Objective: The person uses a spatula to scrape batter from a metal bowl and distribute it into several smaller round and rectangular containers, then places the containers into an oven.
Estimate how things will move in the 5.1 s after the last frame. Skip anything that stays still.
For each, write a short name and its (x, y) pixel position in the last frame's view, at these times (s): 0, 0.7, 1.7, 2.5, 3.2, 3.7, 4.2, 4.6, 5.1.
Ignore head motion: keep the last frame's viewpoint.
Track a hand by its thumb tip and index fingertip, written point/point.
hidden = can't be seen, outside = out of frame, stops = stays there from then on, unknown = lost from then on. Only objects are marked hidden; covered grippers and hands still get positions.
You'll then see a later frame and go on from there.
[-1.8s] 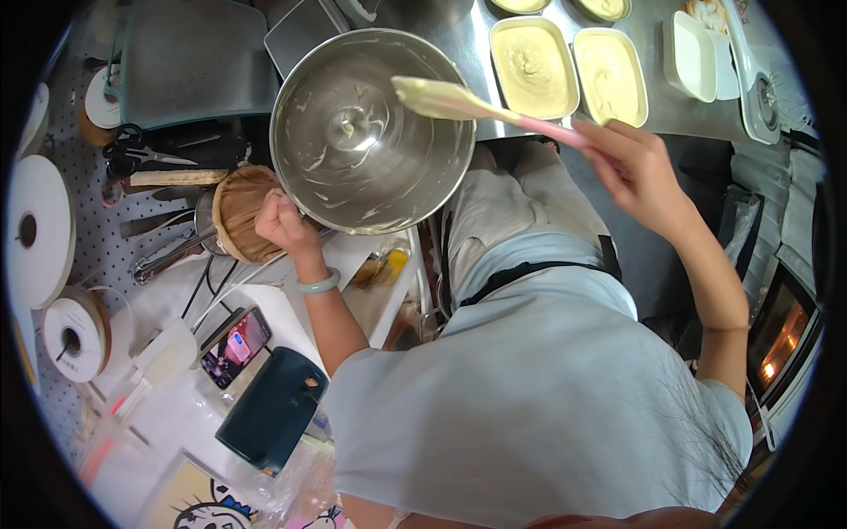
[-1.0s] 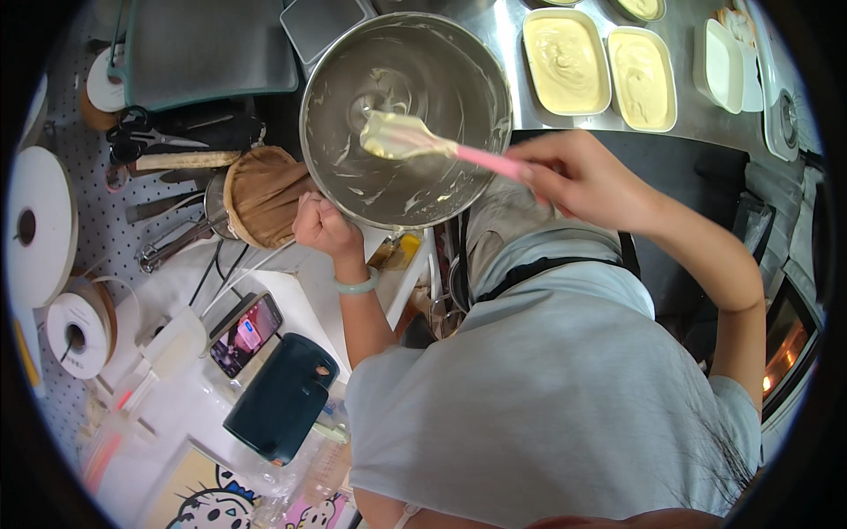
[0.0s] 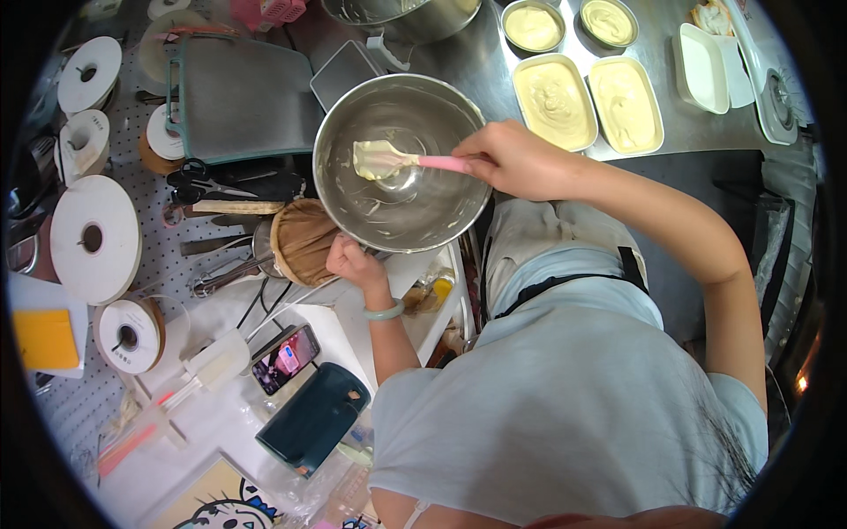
steel mixing bowl with batter residue: (402, 163) (402, 156) (411, 153) (385, 154) (383, 142) stops
pink-handled spatula: (423, 161) (463, 133) (521, 85) (597, 104) (599, 112) (584, 81) (586, 88) (592, 90) (611, 85)
left hand: (348, 239)/(361, 244) (348, 221)/(353, 231) (345, 203)/(345, 223) (319, 215)/(336, 207) (319, 213)/(317, 201) (327, 334)/(300, 356) (322, 339)/(300, 362) stops
right hand: (473, 166)/(458, 157) (545, 158)/(529, 142) (610, 77)/(576, 62) (662, 145)/(653, 126) (659, 149)/(649, 132) (643, 122)/(636, 106) (643, 125)/(635, 107) (647, 128)/(639, 110) (657, 131)/(653, 115)

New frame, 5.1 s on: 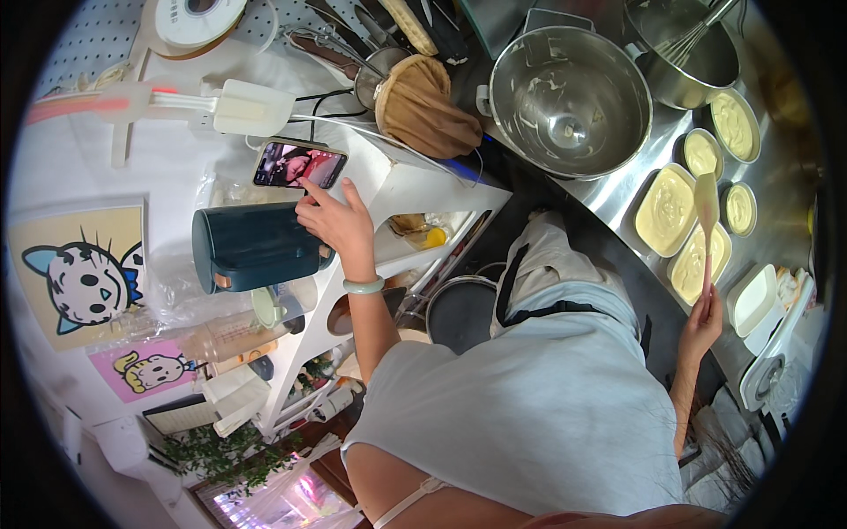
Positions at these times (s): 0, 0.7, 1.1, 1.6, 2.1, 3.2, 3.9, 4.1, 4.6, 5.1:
pink-handled spatula: (708, 241) (686, 242) (688, 257) (723, 301) (732, 312) (735, 294) (703, 308) (704, 308) (705, 314) (709, 321)
rectangular container of batter: (699, 263) (699, 263) (699, 263) (699, 263) (703, 259) (728, 265) (731, 268) (728, 266) (715, 264) (713, 265)
left hand: (347, 182)/(303, 181) (526, 192)/(511, 151) (619, 237)/(627, 213) (651, 283)/(651, 271) (662, 273)/(662, 248) (690, 281)/(692, 257) (694, 285)/(695, 254) (693, 281)/(692, 251) (679, 281)/(676, 255) (650, 243)/(648, 234)
right hand: (704, 296)/(711, 284) (686, 301)/(695, 289) (682, 314)/(691, 304) (703, 350)/(707, 338) (709, 354)/(714, 344) (728, 347)/(737, 335) (700, 351)/(696, 341) (700, 350)/(696, 341) (704, 358)/(703, 349) (701, 369)/(702, 358)

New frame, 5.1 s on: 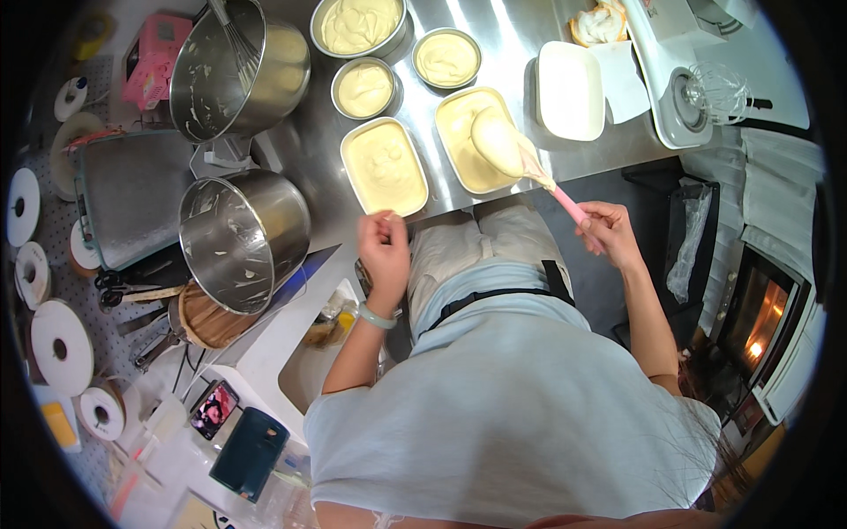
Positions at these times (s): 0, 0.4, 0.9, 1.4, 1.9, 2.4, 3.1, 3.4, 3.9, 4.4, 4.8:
steel mixing bowl with batter residue: (240, 241) (240, 241) (240, 241) (240, 241) (240, 241) (240, 241) (240, 241) (240, 241) (237, 240) (247, 257) (251, 257)
pink-handled spatula: (540, 177) (547, 180) (461, 198) (444, 189) (444, 190) (464, 193) (527, 160) (498, 148) (271, 227) (328, 223) (340, 199)
rectangular container of batter: (384, 168) (389, 168) (404, 167) stops
left hand: (398, 217)/(391, 212) (367, 200)/(361, 185) (384, 200)/(377, 185) (379, 216)/(369, 200) (370, 211)/(362, 197) (363, 220)/(354, 206) (314, 283)/(303, 277) (218, 326)/(212, 324) (211, 284)/(221, 275) (199, 284)/(213, 290) (201, 280)/(213, 286)
right hand: (582, 222)/(574, 210) (582, 236)/(575, 222) (515, 238)/(509, 219) (496, 232)/(488, 210) (500, 233)/(493, 213) (523, 234)/(512, 220) (575, 207)/(572, 190) (555, 203)/(547, 187) (344, 210)/(321, 204) (385, 191)/(368, 186) (423, 164)/(388, 158)

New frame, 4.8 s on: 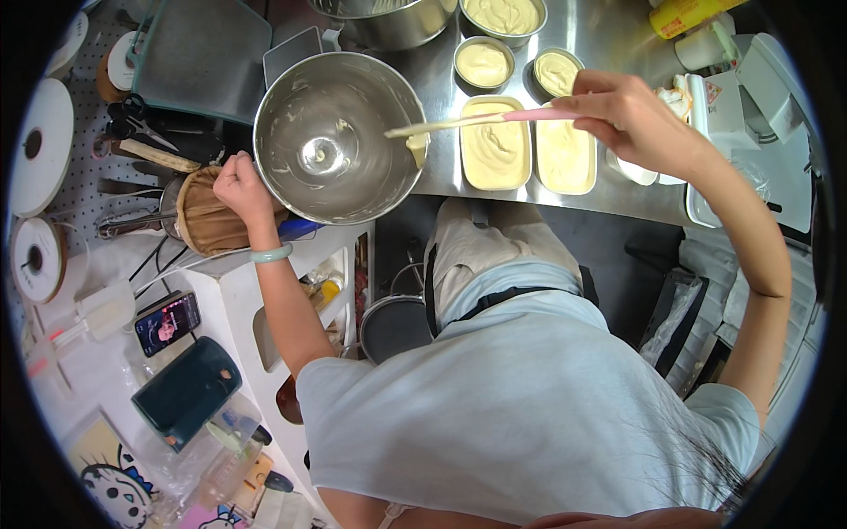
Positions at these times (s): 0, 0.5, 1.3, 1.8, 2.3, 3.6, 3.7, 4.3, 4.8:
pink-handled spatula: (492, 118) (435, 115) (453, 182) (590, 175) (598, 180) (492, 147) (496, 148) (474, 140) (443, 95)
left hand: (242, 151)/(250, 165) (245, 150)/(247, 171) (240, 141)/(245, 153) (224, 146)/(239, 146) (227, 136)/(241, 141) (236, 127)/(246, 133) (235, 127)/(245, 134) (240, 125)/(246, 138) (257, 128)/(253, 146)
right hand: (584, 121)/(562, 103) (502, 121)/(494, 116) (520, 168)/(506, 169) (615, 225)/(619, 217) (611, 232)/(616, 224) (572, 165)/(556, 147) (581, 164)/(566, 147) (529, 110)/(535, 112) (489, 83)/(505, 79)

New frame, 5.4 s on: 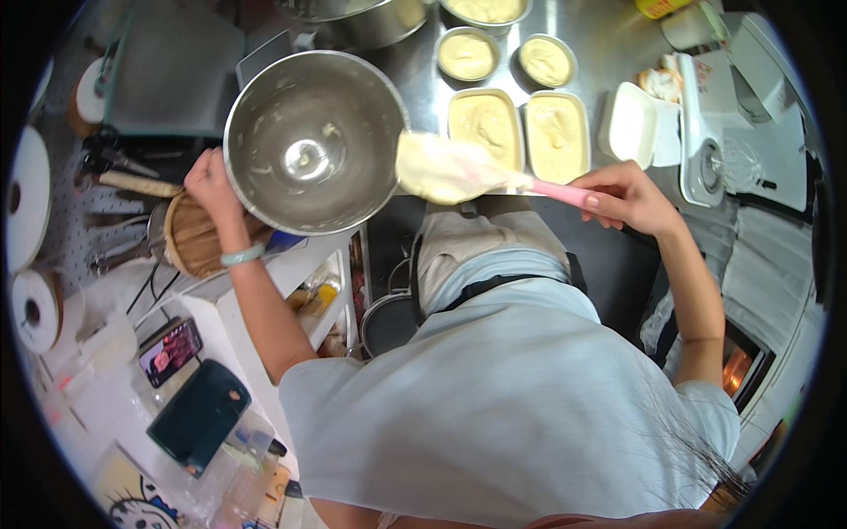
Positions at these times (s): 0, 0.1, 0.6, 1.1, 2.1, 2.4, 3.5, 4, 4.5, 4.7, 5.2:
pink-handled spatula: (510, 180) (570, 153) (592, 160) (587, 160) (477, 132) (452, 127) (497, 105) (441, 115) (466, 131) (442, 127) (405, 145)
left hand: (218, 149)/(221, 166) (214, 154)/(222, 168) (214, 140)/(220, 157) (214, 144)/(222, 159) (226, 137)/(220, 157) (227, 137)/(221, 158) (221, 141)/(219, 163) (228, 140)/(223, 161) (230, 135)/(223, 155) (231, 133)/(224, 155) (224, 138)/(220, 160)
right hand: (586, 200)/(569, 193) (618, 207)/(608, 195) (608, 214)/(613, 206) (602, 213)/(601, 208) (574, 152)/(546, 129) (529, 139)/(509, 124) (572, 125)/(558, 119) (522, 121)/(494, 114) (532, 136)/(520, 132) (499, 129)/(496, 138) (461, 136)/(462, 151)

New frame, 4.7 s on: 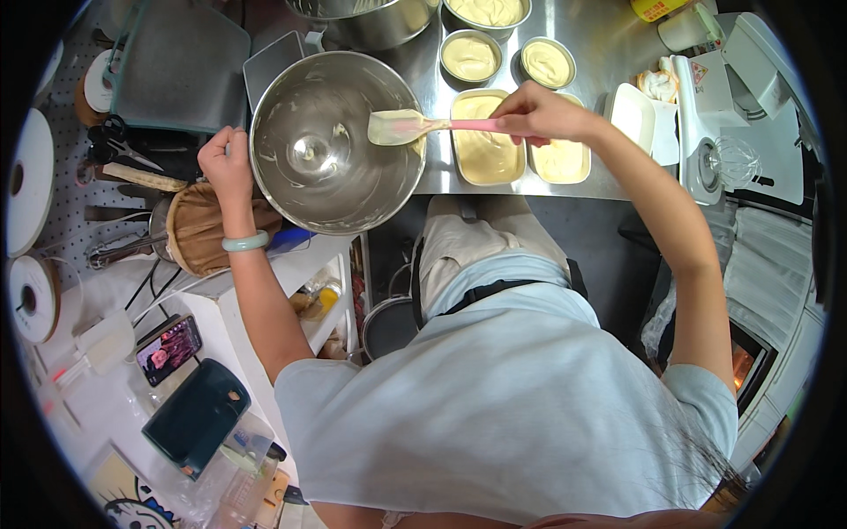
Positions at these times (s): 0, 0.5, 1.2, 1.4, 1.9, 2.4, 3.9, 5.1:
steel mixing bowl with batter residue: (337, 143) (330, 142) (321, 142) (326, 142) (325, 139) (345, 147) (273, 151) (278, 151)
pink-handled spatula: (447, 124) (412, 142) (485, 123) (418, 121) (430, 118) (444, 83) (593, 167) (392, 154)
left hand: (239, 128)/(231, 149) (231, 133)/(227, 155) (226, 141)/(224, 164) (228, 138)/(223, 160) (228, 136)/(222, 157) (245, 133)/(239, 149) (214, 190)/(221, 180) (227, 207)/(216, 195)
right hand: (503, 126)/(500, 135) (466, 134)/(467, 149) (544, 121)/(536, 129) (477, 130)/(469, 126) (504, 122)/(485, 112) (507, 87)/(519, 84) (612, 215)/(618, 206) (447, 182)/(451, 168)

